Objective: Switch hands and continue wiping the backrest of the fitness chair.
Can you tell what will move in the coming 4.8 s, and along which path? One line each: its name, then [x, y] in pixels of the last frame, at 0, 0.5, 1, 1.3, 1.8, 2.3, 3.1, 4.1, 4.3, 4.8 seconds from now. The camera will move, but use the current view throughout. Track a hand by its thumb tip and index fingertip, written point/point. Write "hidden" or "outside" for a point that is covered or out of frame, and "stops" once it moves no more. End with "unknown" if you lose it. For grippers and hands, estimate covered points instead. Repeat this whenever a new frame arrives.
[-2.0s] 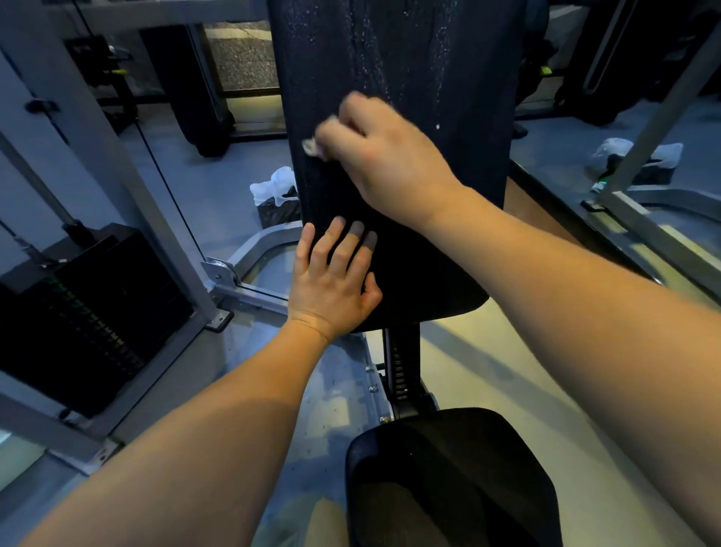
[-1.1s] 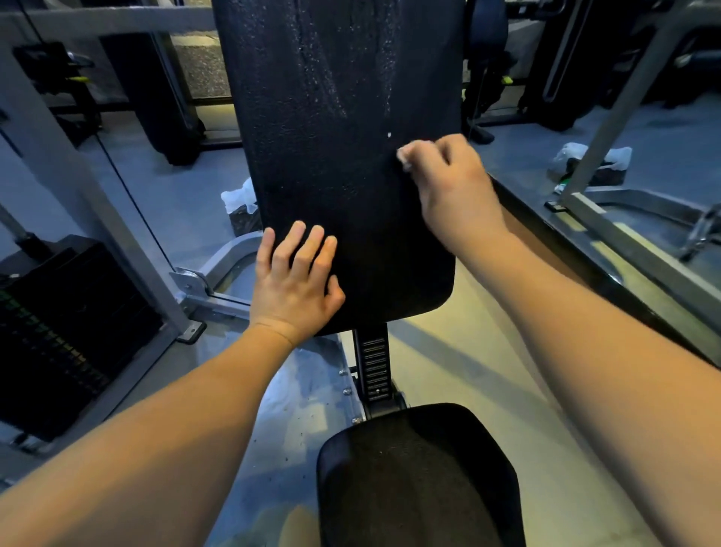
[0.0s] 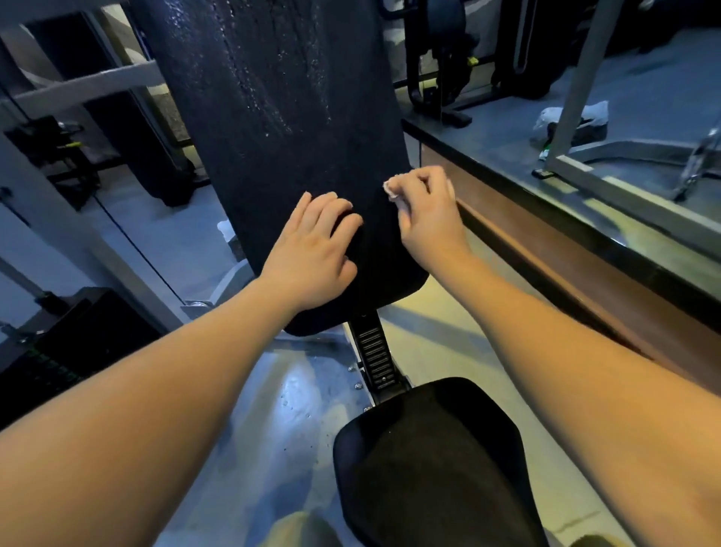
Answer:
small crumpled grey cloth: [391, 189] [421, 178] [395, 194] [409, 133] [422, 209] [418, 183] [402, 204] [370, 51] [358, 117] [342, 149]
right hand: [400, 201]/[392, 190] [429, 173]/[438, 148] [389, 215]/[397, 189] [415, 151]/[413, 122] [425, 215]/[404, 213] [416, 186]/[407, 182] [415, 223]/[402, 211] [386, 66]/[368, 32] [374, 123]/[363, 94] [351, 151]/[335, 127]

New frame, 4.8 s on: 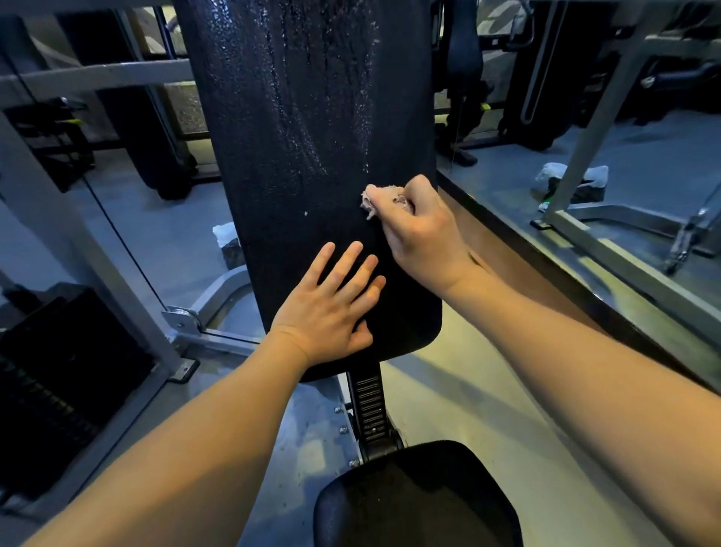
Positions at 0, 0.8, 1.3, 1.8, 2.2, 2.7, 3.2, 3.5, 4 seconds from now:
small crumpled grey cloth: [377, 201] [349, 173] [343, 197] [296, 194] [287, 174] [302, 107] [270, 102] [262, 115] [286, 169]
left hand: [367, 318]/[375, 272] [365, 320]/[374, 274] [268, 296]/[264, 241] [268, 266]/[225, 164] stops
right hand: [387, 204]/[374, 178] [360, 184]/[356, 160] [354, 203]/[361, 192] [301, 192]/[307, 195] [299, 178]/[300, 171] [314, 111]/[320, 109] [284, 108]/[290, 109] [273, 113]/[287, 117] [298, 172]/[307, 170]

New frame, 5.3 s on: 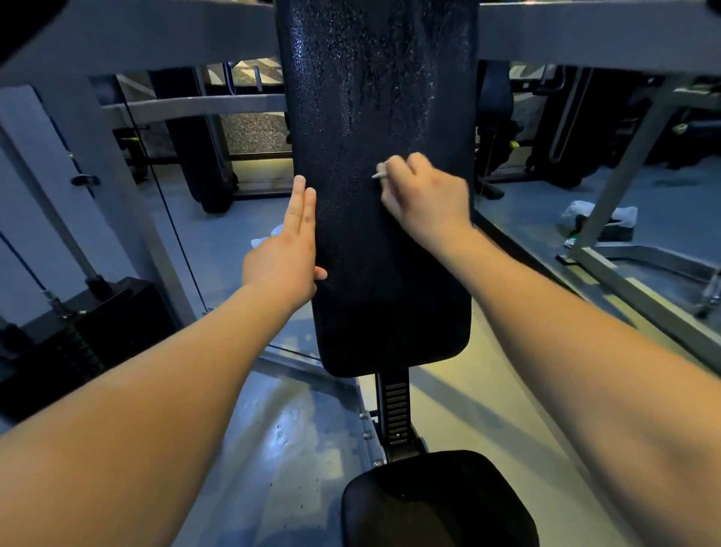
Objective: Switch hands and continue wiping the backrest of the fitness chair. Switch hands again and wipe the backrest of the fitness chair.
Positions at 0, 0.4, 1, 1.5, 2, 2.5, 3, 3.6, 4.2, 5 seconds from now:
small crumpled grey cloth: [381, 170] [362, 166] [330, 135] [314, 139] [312, 180] [333, 340] [333, 347] [339, 365] [331, 328] [320, 317]
left hand: [318, 268]/[304, 186] [321, 269]/[305, 186] [322, 275]/[295, 208] [327, 326]/[309, 276] [325, 325]/[306, 276] [278, 345]/[290, 334] [293, 344]/[318, 310] [305, 347]/[332, 326] [309, 335]/[317, 333] [319, 312]/[324, 296]
right hand: [389, 181]/[398, 175] [370, 178]/[378, 179] [333, 143]/[348, 138] [324, 146]/[327, 142] [324, 181]/[324, 176] [357, 345]/[340, 337] [360, 362]/[336, 348] [361, 379]/[341, 366] [351, 309]/[346, 312] [337, 291]/[330, 299]

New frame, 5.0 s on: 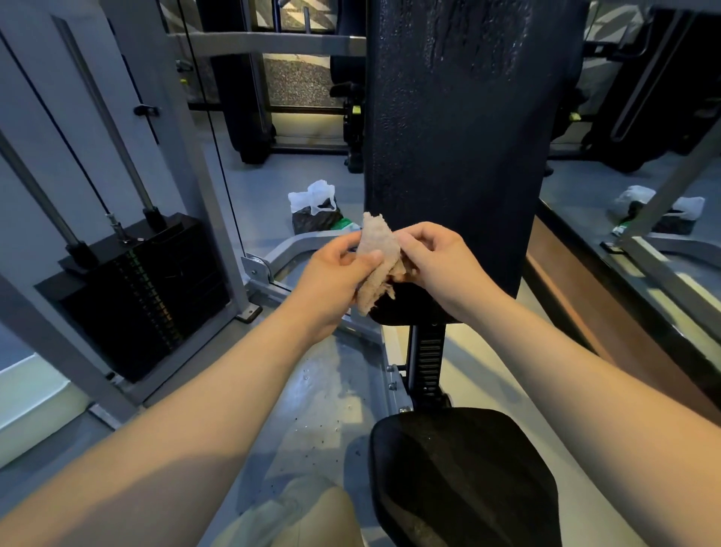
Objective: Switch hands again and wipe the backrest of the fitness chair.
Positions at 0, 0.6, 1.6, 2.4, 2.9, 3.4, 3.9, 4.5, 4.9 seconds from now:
small crumpled grey cloth: [377, 259] [356, 132] [357, 104] [371, 42] [375, 16] [361, 124] [357, 198] [364, 177] [372, 237]
left hand: [379, 254]/[383, 239] [362, 145]/[361, 145] [357, 119]/[360, 131] [374, 74]/[376, 75] [380, 29]/[379, 38] [364, 129]/[364, 139] [361, 201]/[362, 203] [368, 187]/[367, 180] [373, 257]/[379, 240]
right hand: [398, 235]/[389, 243] [427, 213]/[434, 193] stops

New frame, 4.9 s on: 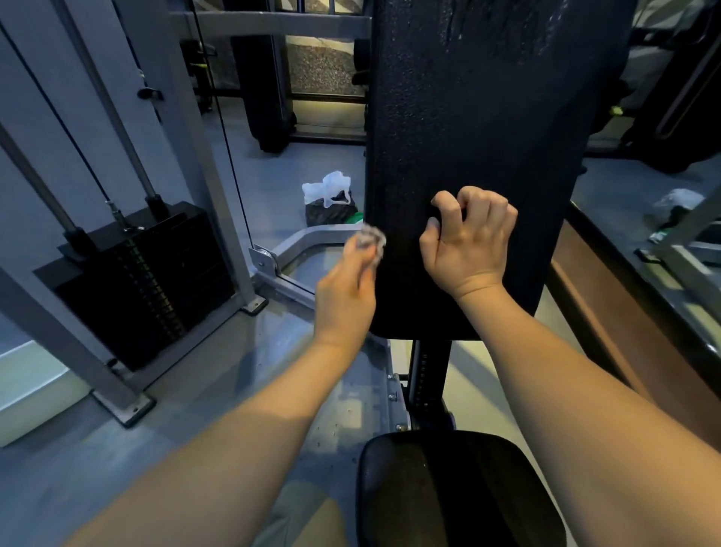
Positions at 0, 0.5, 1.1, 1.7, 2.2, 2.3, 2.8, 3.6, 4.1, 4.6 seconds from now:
small crumpled grey cloth: [371, 241] [359, 269] [353, 303] [370, 244] [405, 199] [405, 211] [405, 225] [402, 315] [440, 258] [457, 241]
left hand: [371, 264]/[378, 246] [357, 283]/[363, 290] [354, 315]/[358, 317] [362, 269]/[376, 252] [380, 215]/[398, 172] [375, 235]/[395, 202] [391, 241]/[401, 224] [366, 343]/[396, 308] [422, 276]/[433, 254] [438, 261]/[453, 239]
right hand: [435, 219]/[446, 196] [436, 222]/[448, 198] [430, 261]/[446, 222] [432, 260]/[450, 220] [433, 261]/[448, 221] [432, 261]/[449, 221] [433, 261]/[449, 222] [457, 321]/[473, 278] [454, 324]/[469, 281] [456, 335]/[472, 288]

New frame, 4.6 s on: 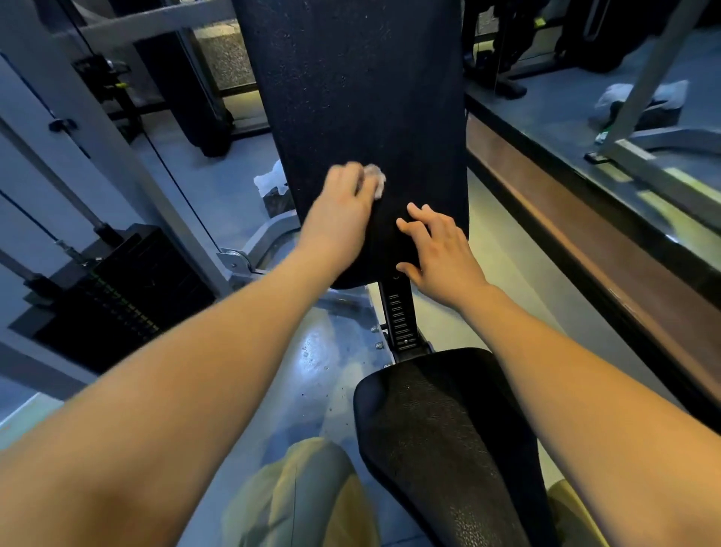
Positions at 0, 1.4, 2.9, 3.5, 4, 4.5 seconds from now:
small crumpled grey cloth: [373, 180] [431, 84] [447, 10] outside [469, 17] outside
left hand: [362, 203]/[370, 180] [364, 131]/[353, 115] stops
right hand: [402, 266]/[404, 221] [443, 116]/[454, 98] [453, 29]/[444, 6] outside [461, 32]/[445, 38] outside

